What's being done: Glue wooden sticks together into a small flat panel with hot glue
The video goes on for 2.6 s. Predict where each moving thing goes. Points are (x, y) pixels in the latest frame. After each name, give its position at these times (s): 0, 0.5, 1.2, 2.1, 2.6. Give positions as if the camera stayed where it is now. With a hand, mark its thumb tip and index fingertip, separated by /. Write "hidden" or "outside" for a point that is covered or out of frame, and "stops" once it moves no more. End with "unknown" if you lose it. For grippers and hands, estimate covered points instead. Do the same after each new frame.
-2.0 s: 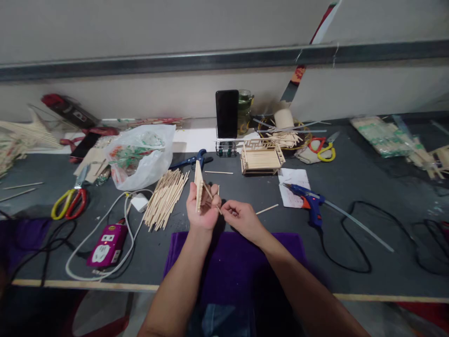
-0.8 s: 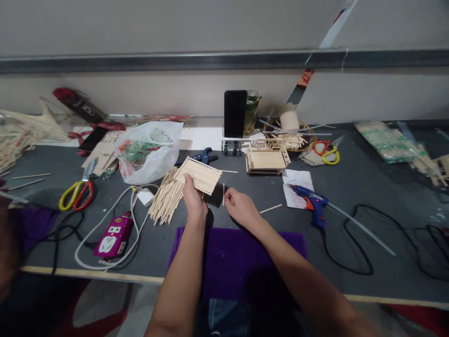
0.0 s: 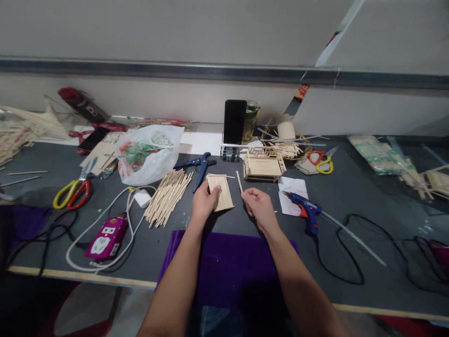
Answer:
thin wooden stick: (239, 183) (227, 197) (227, 200) (229, 197) (236, 191)
left hand: (220, 187)/(218, 182) (232, 188)/(230, 193) (231, 188)/(231, 190) (230, 189)/(233, 190) (240, 196)/(240, 197)
right hand: (241, 192)/(244, 198) (234, 195)/(232, 203) (229, 203)/(232, 208) (233, 201)/(237, 203) (248, 194)/(249, 193)

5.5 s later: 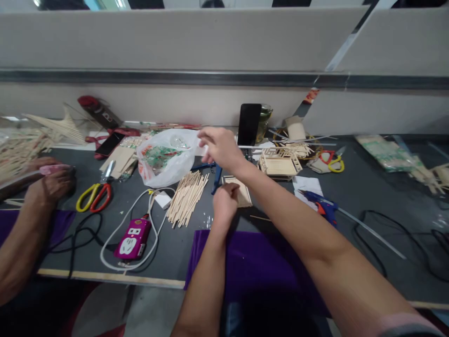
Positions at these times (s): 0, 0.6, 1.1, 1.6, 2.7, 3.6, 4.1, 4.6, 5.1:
flat wooden stick panel: (240, 192) (240, 192) (240, 192) (240, 192) (251, 195) (261, 196) (259, 196) (254, 193) (257, 191)
thin wooden stick: hidden hidden hidden (280, 213) (267, 197) (280, 195) (273, 203) (267, 205) (266, 206)
left hand: (237, 191)/(241, 188) (236, 187)/(239, 187) (229, 186)/(232, 184) (232, 191)/(226, 195) (237, 193)/(235, 198) (253, 210)/(257, 191) (248, 199)/(259, 199) (262, 209)/(258, 212) (256, 206)/(253, 209)
right hand: (199, 140)/(196, 141) (215, 132)/(211, 104) (209, 117)/(203, 112) (285, 207)/(286, 211) (268, 201)/(263, 203) (285, 200)/(278, 195) (271, 202)/(271, 193) (272, 197)/(270, 201) (273, 203)/(269, 205)

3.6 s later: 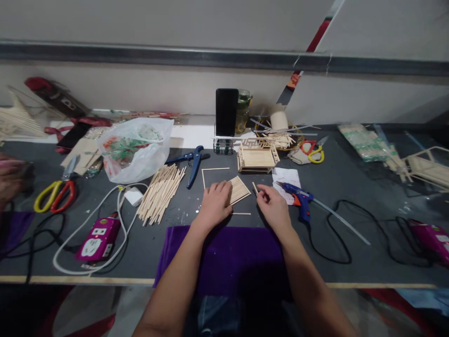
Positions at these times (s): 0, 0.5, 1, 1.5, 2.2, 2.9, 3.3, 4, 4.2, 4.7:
thin wooden stick: (255, 189) (248, 198) (242, 201) stops
left hand: (229, 205)/(233, 186) (223, 195)/(235, 193) (237, 204)/(233, 207) (232, 201)/(229, 204) (228, 206)/(232, 206) stops
right hand: (260, 194)/(254, 189) (245, 197)/(248, 187) (246, 192)/(246, 195) (250, 197)/(246, 199) (251, 196)/(247, 199) (254, 195)/(249, 197) stops

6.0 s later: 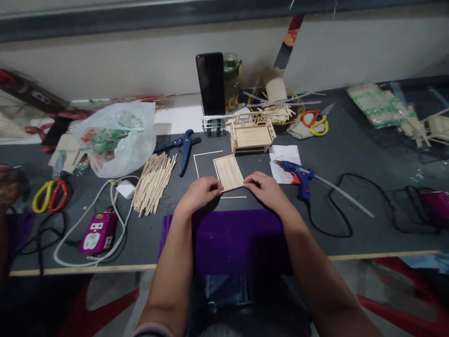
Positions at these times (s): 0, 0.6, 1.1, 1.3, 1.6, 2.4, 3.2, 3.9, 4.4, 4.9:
thin wooden stick: (234, 188) (233, 188) (233, 189) (233, 189) (233, 189) (247, 181) (247, 170) (252, 174) (249, 171) (249, 171)
thin wooden stick: (208, 154) (208, 154) (208, 154) (208, 154) (208, 154) (208, 154) (208, 154) (210, 154) (231, 185) (231, 189)
left hand: (219, 191)/(221, 193) (219, 191)/(221, 193) (219, 191)/(221, 193) (219, 191)/(221, 193) (219, 191)/(221, 193) (221, 174)/(221, 165) (192, 171)/(194, 172) (194, 157)/(198, 159) (214, 187)/(218, 189) (215, 191)/(218, 194)
right hand: (246, 184)/(244, 185) (246, 184)/(243, 185) (246, 184)/(243, 185) (246, 184)/(243, 185) (246, 184)/(243, 185) (248, 182)/(251, 182) (257, 175)/(256, 176) (259, 180)/(259, 181) (248, 182)/(244, 182) (246, 187)/(243, 189)

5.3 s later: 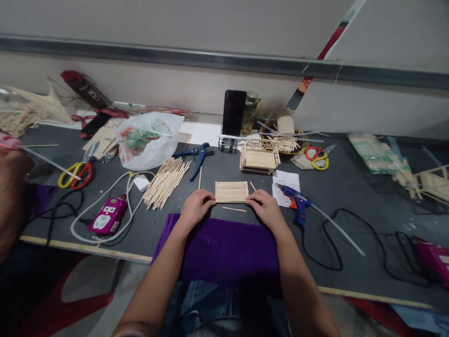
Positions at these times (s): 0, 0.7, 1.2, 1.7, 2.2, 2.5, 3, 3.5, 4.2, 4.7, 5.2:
thin wooden stick: (231, 201) (233, 201) (231, 201) (232, 191) (221, 176) (219, 172) stops
thin wooden stick: hidden hidden hidden hidden hidden hidden (227, 182) (235, 203) stops
left hand: (213, 200)/(214, 200) (217, 201)/(217, 202) (216, 201)/(217, 203) (180, 184)/(179, 182) (175, 181)/(175, 180) (180, 181)/(181, 184) (209, 193)/(209, 196) (222, 204)/(221, 209) (214, 198)/(214, 200) stops
right hand: (248, 199)/(245, 202) (252, 201)/(249, 201) (245, 203)/(242, 203) (245, 198)/(243, 201) (233, 180)/(232, 183) (229, 175)/(228, 176) (255, 194)/(252, 183) (253, 203)/(248, 202) (251, 204)/(247, 206) (252, 204)/(247, 205) (254, 205)/(251, 206)

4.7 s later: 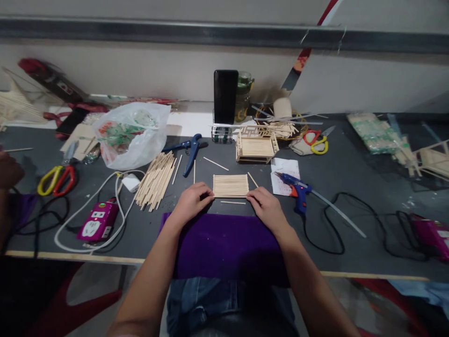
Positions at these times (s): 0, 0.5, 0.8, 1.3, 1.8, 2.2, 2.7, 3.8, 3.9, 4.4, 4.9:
flat wooden stick panel: (231, 185) (231, 185) (231, 185) (230, 179) (230, 179) (230, 180) (231, 179) (230, 178) stops
thin wooden stick: (253, 180) (253, 180) (253, 180) (253, 180) (255, 182) (235, 205) (231, 207) stops
thin wooden stick: (230, 197) (231, 195) (231, 194) (232, 190) (233, 190) (233, 190) (234, 190) (234, 189) stops
left hand: (213, 196)/(213, 198) (213, 196)/(213, 199) (213, 195)/(213, 198) (215, 192)/(214, 194) (215, 192)/(214, 194) (215, 192)/(216, 194) (216, 192)/(216, 194) (216, 192)/(216, 193) (216, 192)/(216, 193) (219, 190)/(216, 193) (223, 189)/(220, 188)
right hand: (250, 196)/(246, 198) (253, 197)/(250, 198) (252, 194)/(249, 196) (253, 189)/(250, 190) (261, 188)/(260, 191) (246, 201)/(244, 203) (252, 188)/(249, 189) (253, 186)/(250, 188) stops

